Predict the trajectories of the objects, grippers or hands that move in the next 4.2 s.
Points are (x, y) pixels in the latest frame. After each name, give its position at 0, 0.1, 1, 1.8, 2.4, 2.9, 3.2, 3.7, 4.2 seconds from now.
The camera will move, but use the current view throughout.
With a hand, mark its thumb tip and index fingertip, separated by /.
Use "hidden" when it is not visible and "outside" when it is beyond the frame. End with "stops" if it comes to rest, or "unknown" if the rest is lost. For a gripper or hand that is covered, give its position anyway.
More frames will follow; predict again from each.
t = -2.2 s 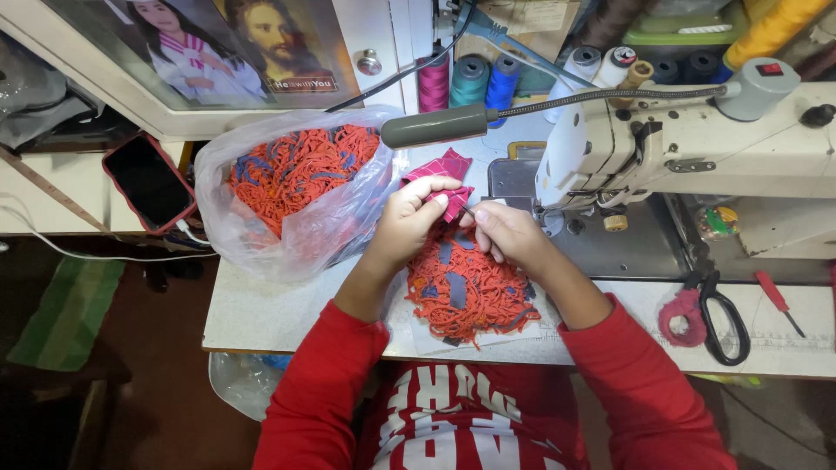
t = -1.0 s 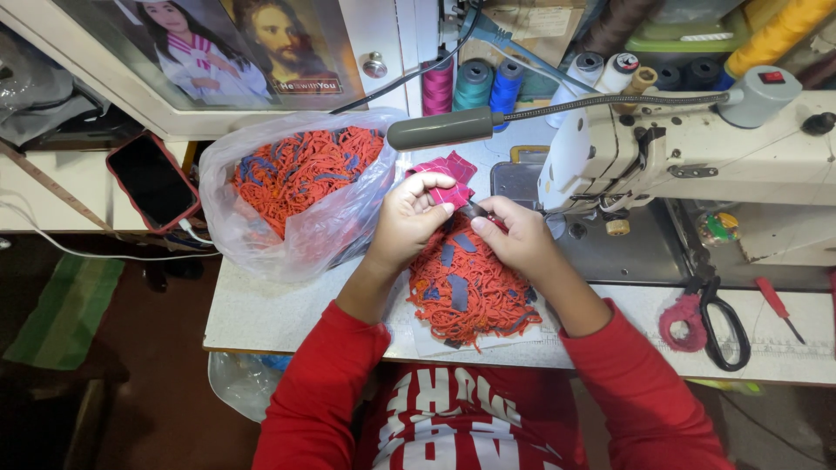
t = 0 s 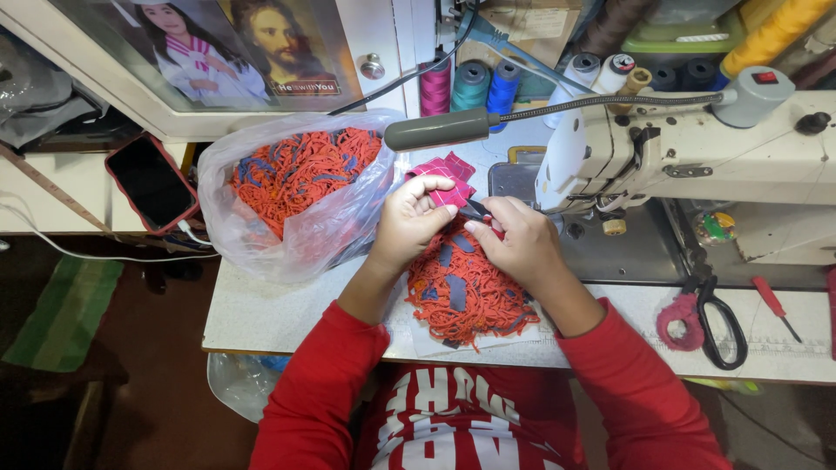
small black thread snips: (478, 210) (478, 210) (479, 205) (484, 204) (478, 209) (481, 207) (492, 208) stops
left hand: (457, 206)/(453, 180) (458, 207)/(454, 180) (464, 213)/(459, 189) (452, 204)/(452, 175) (453, 211)/(455, 180) (453, 213)/(452, 186) (454, 212)/(454, 197) (465, 226)/(467, 212) (461, 223)/(464, 221)

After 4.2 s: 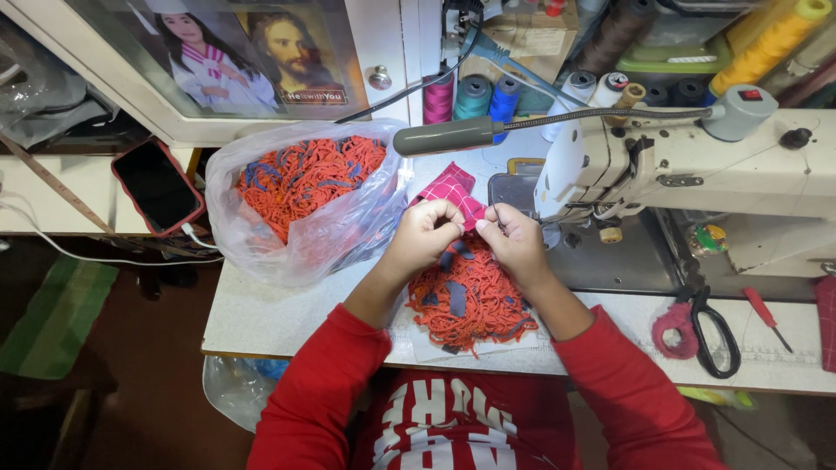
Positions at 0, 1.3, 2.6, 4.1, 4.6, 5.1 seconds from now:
small black thread snips: (496, 218) (477, 220) (470, 225) stops
left hand: (462, 229)/(465, 228) (455, 213)/(457, 210) (452, 212)/(454, 208) (457, 216)/(458, 216) stops
right hand: (481, 221)/(481, 229) (478, 233)/(484, 213) (469, 226)/(464, 260) (476, 231)/(460, 236) stops

